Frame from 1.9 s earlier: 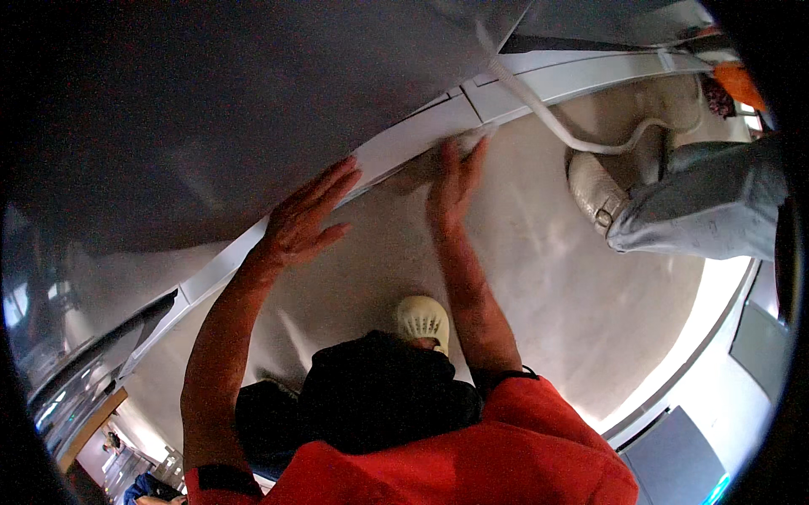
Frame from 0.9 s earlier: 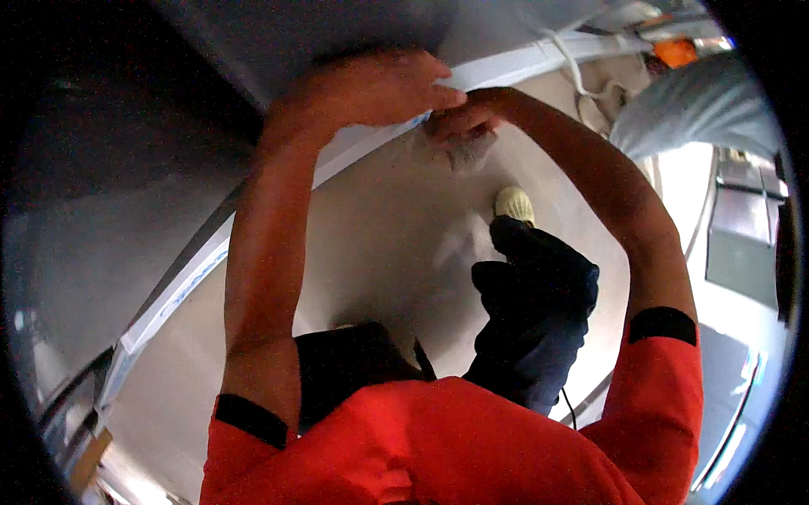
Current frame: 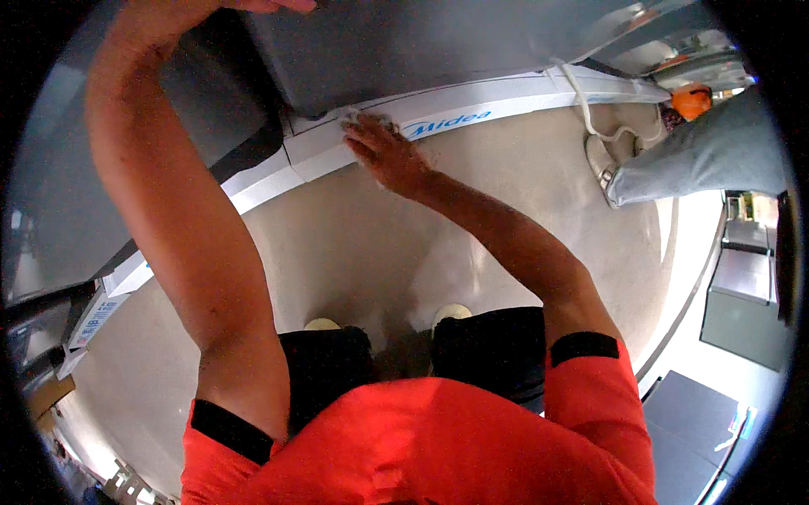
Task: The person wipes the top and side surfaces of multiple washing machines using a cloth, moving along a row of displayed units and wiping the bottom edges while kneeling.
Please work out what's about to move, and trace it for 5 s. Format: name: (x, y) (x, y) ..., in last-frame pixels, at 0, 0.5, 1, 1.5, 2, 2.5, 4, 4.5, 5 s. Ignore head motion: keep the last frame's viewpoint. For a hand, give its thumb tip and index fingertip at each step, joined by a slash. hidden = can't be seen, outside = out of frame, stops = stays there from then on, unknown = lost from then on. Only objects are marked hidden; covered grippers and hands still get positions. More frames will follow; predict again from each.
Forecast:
grey cleaning cloth: (365, 124) (400, 114) (422, 110) (398, 119) (419, 130) (457, 101) (524, 102) (432, 135) (316, 163)
right hand: (370, 155)/(354, 136) (409, 144)/(393, 121) (418, 139)/(404, 117) (403, 145)/(390, 124) (405, 153)/(395, 127) (461, 123)/(449, 96) (540, 101)/(533, 92) (450, 115)/(434, 110) (327, 161)/(322, 157)

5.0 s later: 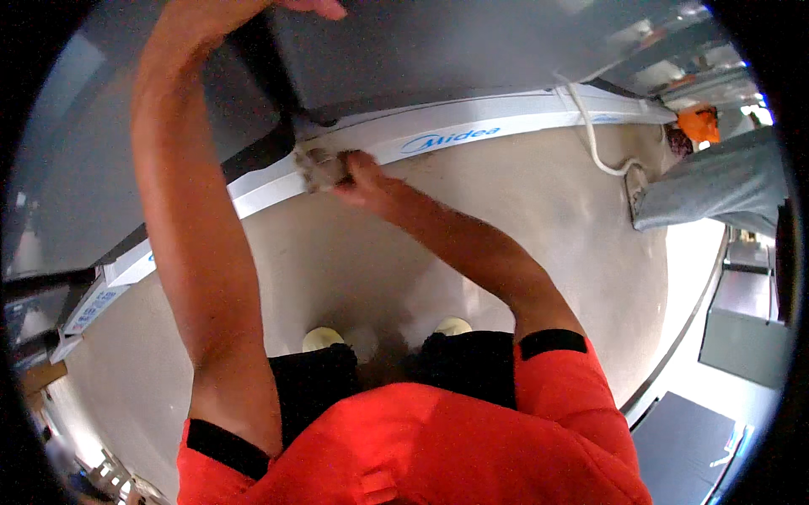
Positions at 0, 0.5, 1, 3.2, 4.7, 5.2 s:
grey cleaning cloth: (324, 168) (462, 132) (299, 143) (361, 140) (323, 160) (342, 144)
right hand: (334, 166)/(330, 162) (452, 118)/(440, 119) (314, 177)/(295, 153) (369, 172)/(349, 147) (333, 181)/(306, 153) (360, 152)/(336, 134)

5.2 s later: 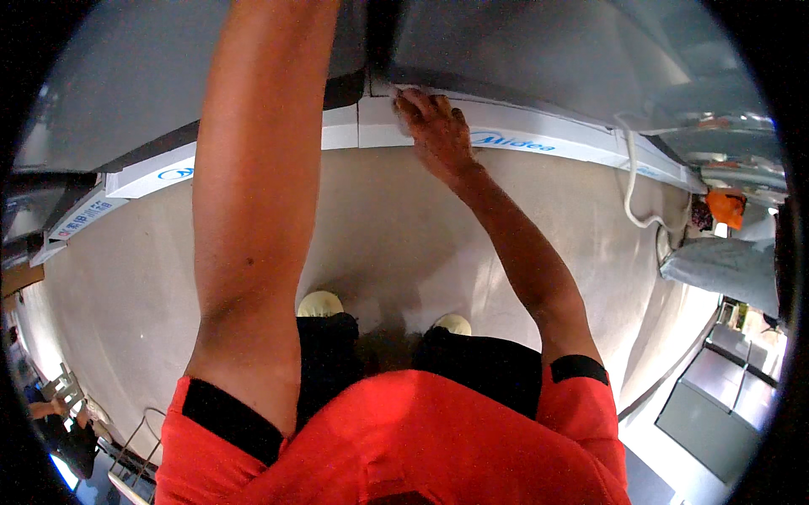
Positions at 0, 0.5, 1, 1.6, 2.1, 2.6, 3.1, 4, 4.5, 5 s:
grey cleaning cloth: (404, 111) (461, 111) (518, 116) (383, 126) (366, 165) (267, 198) (251, 165) (231, 151) (172, 163) (305, 132)
left hand: outside outside outside (469, 33)/(445, 30) (377, 140)/(359, 133) (229, 185)/(254, 180) (197, 183)/(211, 168) (207, 160)/(195, 153) (170, 171)/(163, 161) (287, 148)/(290, 128)
right hand: (420, 125)/(402, 100) (470, 130)/(455, 103) (505, 137)/(503, 112) (410, 111)/(383, 99) (353, 125)/(327, 132) (285, 199)/(287, 182) (325, 153)/(317, 138) (274, 154)/(278, 122) (179, 181)/(179, 154) (294, 150)/(303, 127)

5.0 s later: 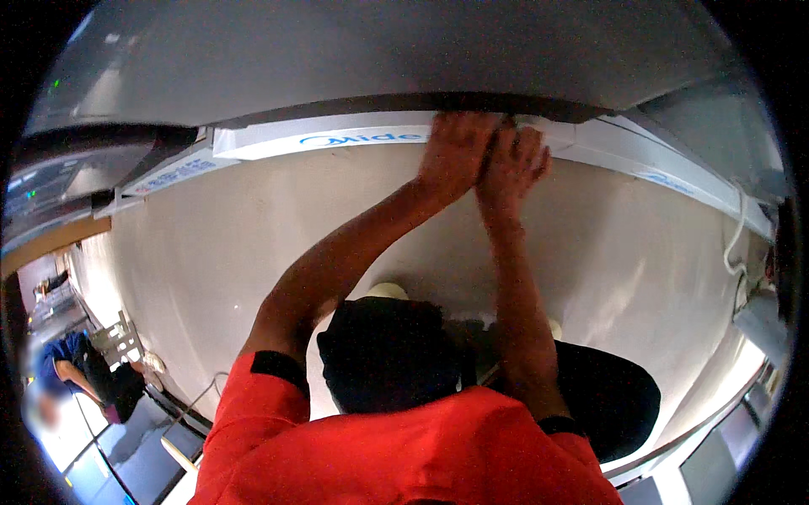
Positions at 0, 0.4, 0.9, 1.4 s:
grey cleaning cloth: (502, 128) (386, 125) (333, 128) (376, 129)
left hand: (479, 140)/(487, 120) (377, 142)/(383, 114) (325, 146)/(322, 117) (357, 148)/(353, 114)
right hand: (482, 142)/(499, 121) (394, 138)/(398, 108) (347, 146)/(341, 121) (398, 154)/(387, 118)

